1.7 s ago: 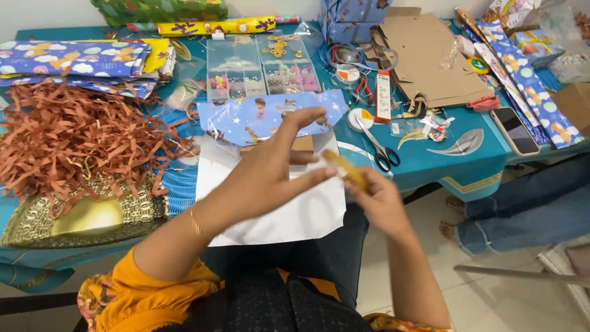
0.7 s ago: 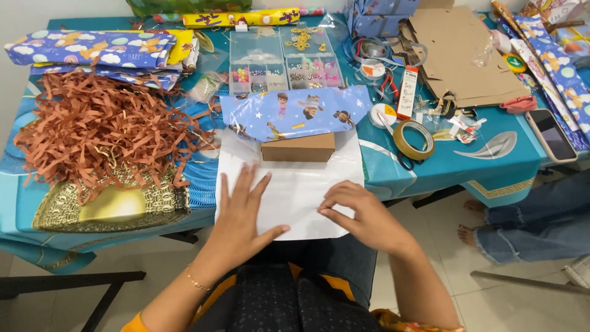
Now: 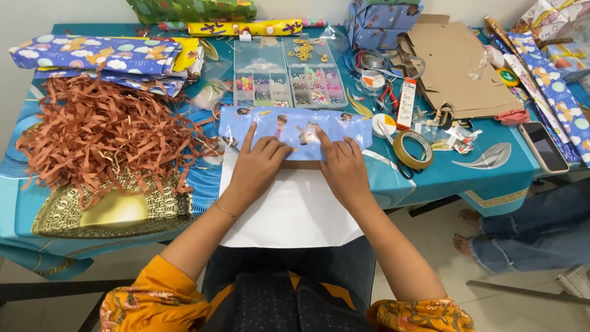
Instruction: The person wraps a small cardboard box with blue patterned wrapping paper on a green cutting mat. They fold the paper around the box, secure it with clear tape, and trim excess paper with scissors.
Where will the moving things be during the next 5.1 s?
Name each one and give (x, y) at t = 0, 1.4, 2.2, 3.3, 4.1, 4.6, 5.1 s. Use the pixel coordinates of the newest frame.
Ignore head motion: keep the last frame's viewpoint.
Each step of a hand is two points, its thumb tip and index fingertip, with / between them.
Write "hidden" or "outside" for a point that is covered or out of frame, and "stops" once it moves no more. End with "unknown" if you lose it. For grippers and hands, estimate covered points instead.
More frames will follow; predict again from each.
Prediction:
blue cartoon-patterned wrapping paper: (295, 166) (299, 146) (297, 145) (287, 146) (292, 145) stops
left hand: (285, 154)/(288, 148) (288, 117)/(286, 113) (288, 125)/(290, 106) (287, 123)/(283, 99) (287, 123)/(286, 110) (288, 123)/(271, 109) (269, 191)/(277, 186)
right hand: (326, 156)/(321, 129) (362, 114)/(334, 111) (351, 128)/(374, 103) (299, 115)/(296, 111) (295, 119)/(300, 109) (325, 119)/(332, 108) (314, 143)/(322, 132)

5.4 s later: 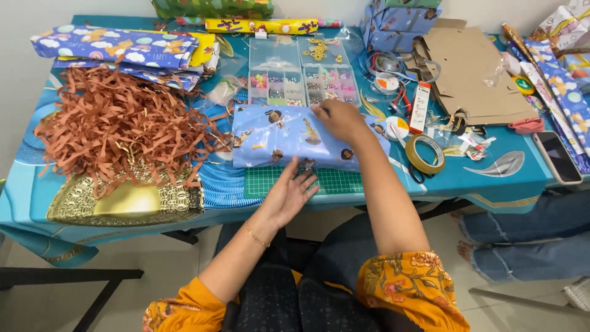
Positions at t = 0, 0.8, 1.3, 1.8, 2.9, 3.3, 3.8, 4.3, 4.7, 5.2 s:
blue cartoon-patterned wrapping paper: (304, 137) (288, 182) (295, 207) (298, 234) (305, 239) (329, 174) (322, 116) (321, 119) (324, 119) (326, 113)
left hand: (294, 155)/(300, 164) (283, 223)/(247, 190) (282, 207)/(252, 164) (282, 265)/(257, 225) (297, 273)/(285, 226) (320, 220)/(310, 174) (317, 141)/(304, 91) (319, 127)/(317, 98) (320, 128)/(321, 103) (323, 127)/(326, 106)
right hand: (313, 109)/(316, 110) (329, 221)/(348, 181) (317, 241)/(346, 185) (331, 279)/(349, 235) (312, 272)/(320, 247) (341, 212)/(348, 180) (333, 141)/(340, 112) (337, 140)/(332, 110) (331, 74)/(323, 60) (336, 41)/(329, 52)

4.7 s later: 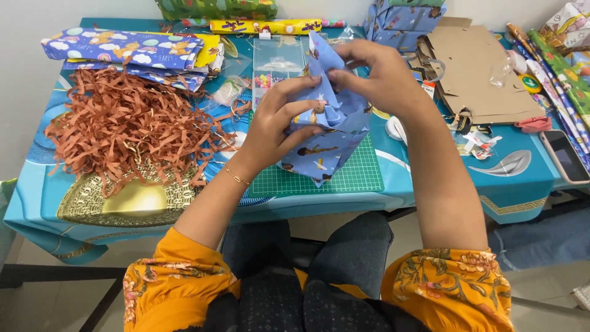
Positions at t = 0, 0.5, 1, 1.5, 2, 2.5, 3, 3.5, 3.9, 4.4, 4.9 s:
left hand: (321, 127)/(322, 102) (324, 126)/(326, 105) (319, 111)/(322, 96) (320, 106)/(320, 81) (317, 104)/(319, 85) (325, 111)/(320, 93) (314, 88)/(327, 72) (330, 100)/(341, 75) (334, 114)/(341, 88) (331, 88)/(331, 96) (329, 76)/(326, 59)
right hand: (332, 73)/(324, 59) (337, 40)/(330, 51) (358, 36)/(345, 30) (342, 102)/(344, 89) (355, 110)/(357, 102) (349, 110)/(348, 105) (348, 99)/(348, 87) (377, 71)/(359, 62) (347, 45)/(331, 36) (348, 34)/(338, 35) (355, 99)/(368, 108)

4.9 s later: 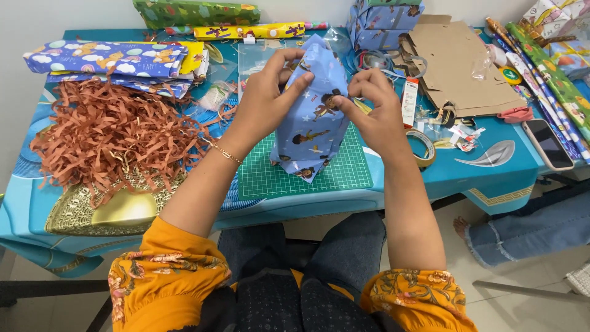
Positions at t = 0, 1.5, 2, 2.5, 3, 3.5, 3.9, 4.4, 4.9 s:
left hand: (310, 75)/(307, 59) (309, 82)/(304, 69) (306, 57)/(316, 62) (324, 53)/(323, 64) (302, 74)/(297, 53) (306, 76)/(302, 68) (297, 78)/(298, 68) (280, 87)/(286, 73) (286, 93)/(286, 86)
right hand: (337, 97)/(351, 105) (332, 78)/(352, 44) (328, 79)/(332, 53) (320, 86)/(328, 55) (330, 81)/(325, 68) (337, 84)/(337, 80) (340, 88)/(333, 73) (337, 95)/(332, 73) (332, 92)/(332, 84)

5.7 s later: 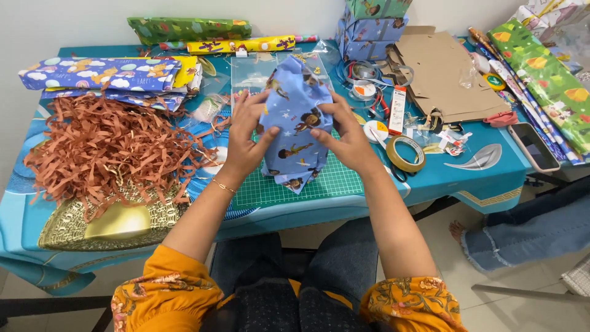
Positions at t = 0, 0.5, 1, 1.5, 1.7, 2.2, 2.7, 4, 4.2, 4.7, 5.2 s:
blue cartoon-patterned wrapping paper: (295, 124) (299, 130) (301, 129) (302, 132) (304, 132) (307, 133) (306, 135) (299, 124) (293, 120) (296, 122) (298, 123)
left hand: (282, 127)/(279, 109) (289, 114)/(284, 127) (293, 112)/(294, 112) (294, 114)/(297, 84) (297, 118)/(301, 85) (301, 117)/(302, 89) (310, 103)/(291, 66) (297, 111)/(300, 96) (293, 104)/(294, 88) (283, 96)/(290, 79) (291, 103)/(291, 91)
right hand: (311, 134)/(316, 111) (324, 118)/(325, 127) (322, 110)/(332, 77) (316, 108)/(318, 102) (316, 107)/(317, 108) (317, 107)/(312, 107) (326, 101)/(327, 95) (298, 105)/(311, 73) (304, 102)/(312, 77) (304, 102)/(312, 90) (314, 99)/(314, 88)

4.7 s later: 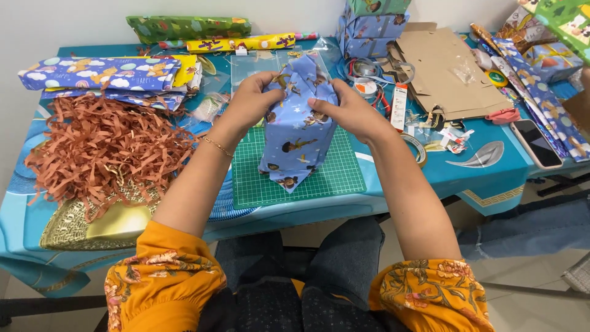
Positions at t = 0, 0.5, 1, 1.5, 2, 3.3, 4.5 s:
blue cartoon-patterned wrapping paper: (298, 122) (300, 122) (302, 125) (301, 131) (304, 135) (308, 138) (313, 124)
left hand: (285, 96)/(291, 78) (293, 102)/(292, 90) (290, 99)/(293, 84) (285, 104)/(288, 82) (289, 110)/(295, 84) (310, 137)/(317, 122) (339, 196)/(340, 178)
right hand: (306, 101)/(314, 89) (315, 98)/(316, 87) (317, 106)/(316, 89) (318, 105)/(316, 87) (323, 107)/(314, 93) (317, 145)/(321, 122) (408, 176)/(409, 169)

